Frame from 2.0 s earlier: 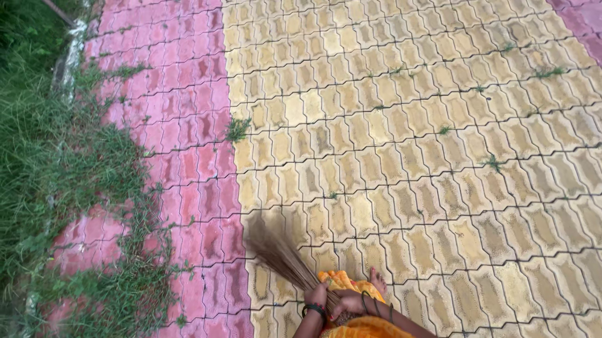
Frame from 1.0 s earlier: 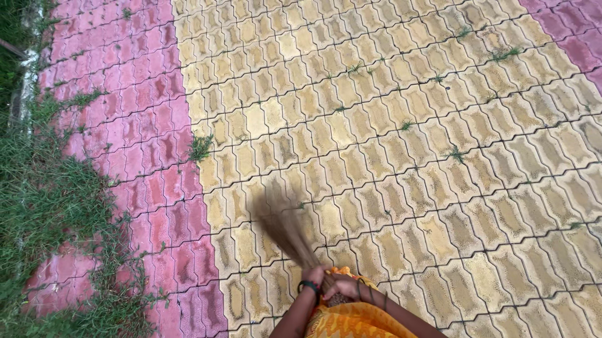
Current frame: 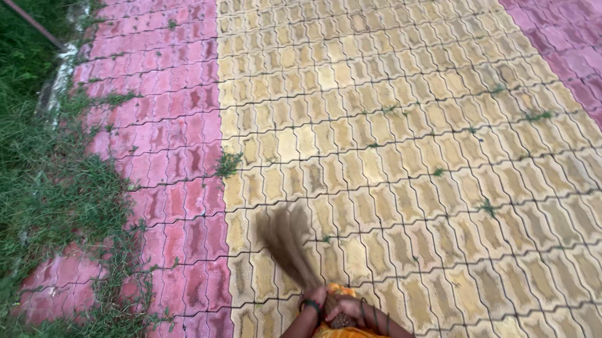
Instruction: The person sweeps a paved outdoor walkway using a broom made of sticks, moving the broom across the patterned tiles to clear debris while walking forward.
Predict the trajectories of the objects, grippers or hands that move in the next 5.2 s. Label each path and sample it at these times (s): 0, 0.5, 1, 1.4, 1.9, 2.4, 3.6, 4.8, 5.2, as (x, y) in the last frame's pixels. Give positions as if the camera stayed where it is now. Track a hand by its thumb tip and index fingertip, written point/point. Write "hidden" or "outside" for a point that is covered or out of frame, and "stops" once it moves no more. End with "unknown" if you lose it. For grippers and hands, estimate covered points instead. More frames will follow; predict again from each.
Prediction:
brown stick broom: (296, 263) (323, 224) (296, 261) (286, 239) (307, 246) (275, 249) (325, 221) (338, 232) (292, 241)
left hand: (332, 279)/(329, 285) (349, 253)/(343, 256) (332, 279)/(330, 283) (321, 263)/(318, 268) (331, 271)/(327, 274) (305, 270)/(302, 275) (344, 254)/(337, 255) (358, 254)/(357, 258) (326, 262)/(323, 270)
right hand: (327, 316)/(323, 301) (347, 296)/(347, 272) (324, 316)/(326, 302) (327, 305)/(325, 280) (316, 299)/(317, 294) (310, 312)/(306, 289) (336, 287)/(337, 269) (346, 285)/(348, 269) (330, 296)/(325, 281)

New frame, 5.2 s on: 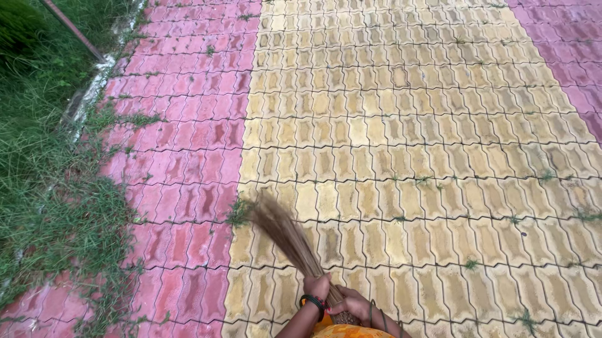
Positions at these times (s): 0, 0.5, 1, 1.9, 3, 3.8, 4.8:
brown stick broom: (297, 249) (349, 261) (297, 267) (298, 277) (318, 228) (274, 254) (270, 242)
left hand: (330, 274)/(326, 281) (366, 295)/(359, 297) (330, 288)/(324, 293) (332, 300)/(326, 305) (342, 255)/(337, 260) (307, 275)/(303, 280) (304, 263)/(299, 272)
right hand: (331, 311)/(327, 294) (345, 322)/(346, 310) (331, 331)/(329, 307) outside/(334, 319) (339, 294)/(342, 273) (309, 312)/(309, 295) (304, 293)/(302, 277)

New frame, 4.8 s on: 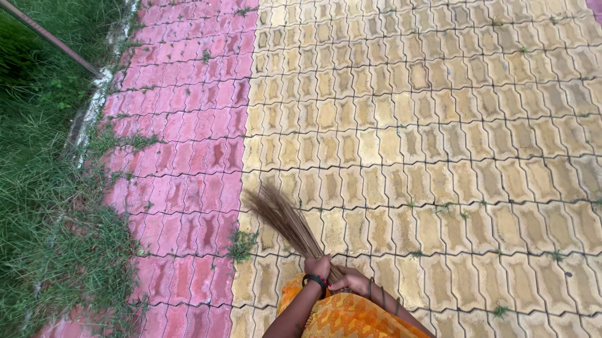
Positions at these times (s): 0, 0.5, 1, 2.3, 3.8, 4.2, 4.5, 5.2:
brown stick broom: (295, 233) (362, 229) (300, 259) (332, 243) (363, 271) (295, 269) (330, 241) (310, 291)
left hand: (330, 255)/(325, 263) (373, 254)/(365, 255) (332, 282)/(327, 291) (359, 273)/(354, 276) (380, 304)/(374, 305) (331, 293)/(327, 300) (359, 277)/(349, 279) (350, 315)/(340, 320)
right hand: (330, 286)/(328, 269) (355, 279)/(360, 270) (333, 317)/(327, 302) (359, 315)/(358, 291) (357, 330)/(356, 319) (327, 333)/(324, 313) (358, 323)/(361, 293) outside/(353, 329)

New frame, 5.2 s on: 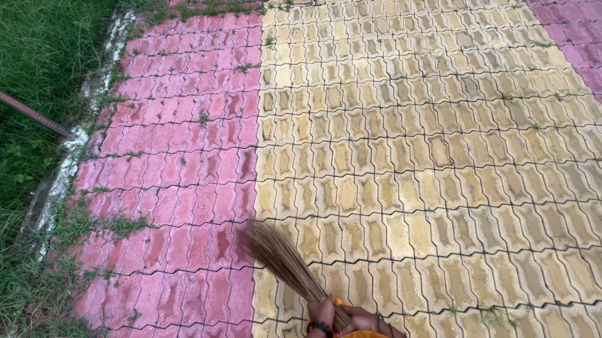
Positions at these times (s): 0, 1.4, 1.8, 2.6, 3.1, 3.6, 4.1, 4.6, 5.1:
brown stick broom: (294, 272) (345, 251) (321, 278) (368, 266) (293, 281) (350, 263) (292, 278) (368, 269) (297, 272)
left hand: (333, 292)/(324, 299) (367, 293)/(359, 291) (355, 311)/(345, 310) (383, 301)/(371, 297) (336, 304)/(330, 313) (370, 297)/(362, 298) (329, 298)/(327, 307) (384, 304)/(372, 303) (337, 300)/(332, 309)
right hand: (338, 334)/(337, 306) (353, 330)/(351, 304) outside/(339, 315) (360, 328)/(355, 316) outside/(341, 334) (355, 332)/(355, 320) outside/(337, 326) (359, 332)/(358, 323) outside/(342, 331)

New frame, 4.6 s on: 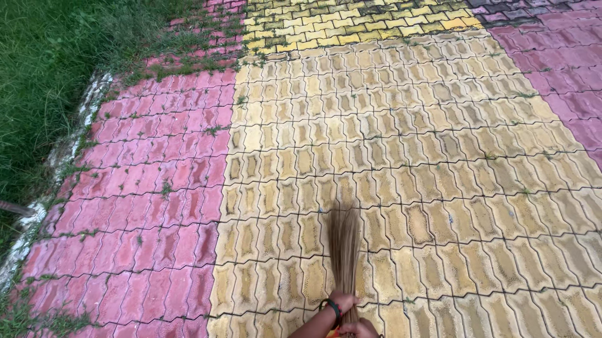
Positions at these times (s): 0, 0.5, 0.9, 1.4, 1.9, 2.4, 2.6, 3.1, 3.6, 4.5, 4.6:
brown stick broom: (345, 263) (278, 267) (334, 248) (288, 274) (336, 250) (294, 264) (308, 249) (330, 266) (309, 259) (300, 259) (314, 243)
left hand: (360, 295)/(349, 297) (316, 293)/(312, 303) (355, 287)/(345, 290) (327, 297)/(321, 305) (355, 280)/(346, 285) (334, 289)/(329, 297) (344, 276)/(338, 282) (360, 293)/(356, 299) (342, 283)/(336, 290) (337, 282)/(334, 290) (346, 272)/(343, 279)
right hand: (335, 321)/(335, 315) (321, 332)/(321, 323) (337, 315)/(338, 307) (327, 333)/(324, 323) (342, 315)/(349, 309) (338, 328)/(339, 316) (350, 319)/(348, 309) (344, 322)/(351, 308) (346, 328)/(343, 322) (344, 321)/(342, 316) (350, 312)/(350, 306)

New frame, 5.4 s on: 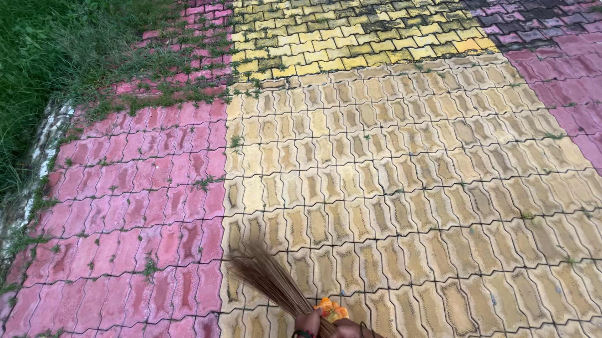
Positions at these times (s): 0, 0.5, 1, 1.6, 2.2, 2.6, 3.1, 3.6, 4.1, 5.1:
brown stick broom: (279, 289) (348, 242) (294, 287) (349, 260) (282, 256) (354, 240) (295, 259) (345, 227) (283, 266) (289, 252)
left hand: (324, 303)/(319, 310) (372, 281)/(367, 284) (333, 299)/(329, 307) (358, 295)/(348, 293) (317, 284)/(313, 293) (368, 273)/(354, 275) (335, 275)/(329, 282) (362, 258)/(355, 263) (319, 278)/(314, 287) (324, 270)/(321, 279)
right hand: (329, 337)/(325, 328) (361, 324)/(365, 300) (336, 337)/(336, 314) (336, 322)/(342, 307) (320, 324)/(315, 307) (352, 297)/(353, 290) (338, 315)/(334, 303) (349, 287)/(349, 274) (332, 311)/(328, 295) (325, 303)/(323, 295)

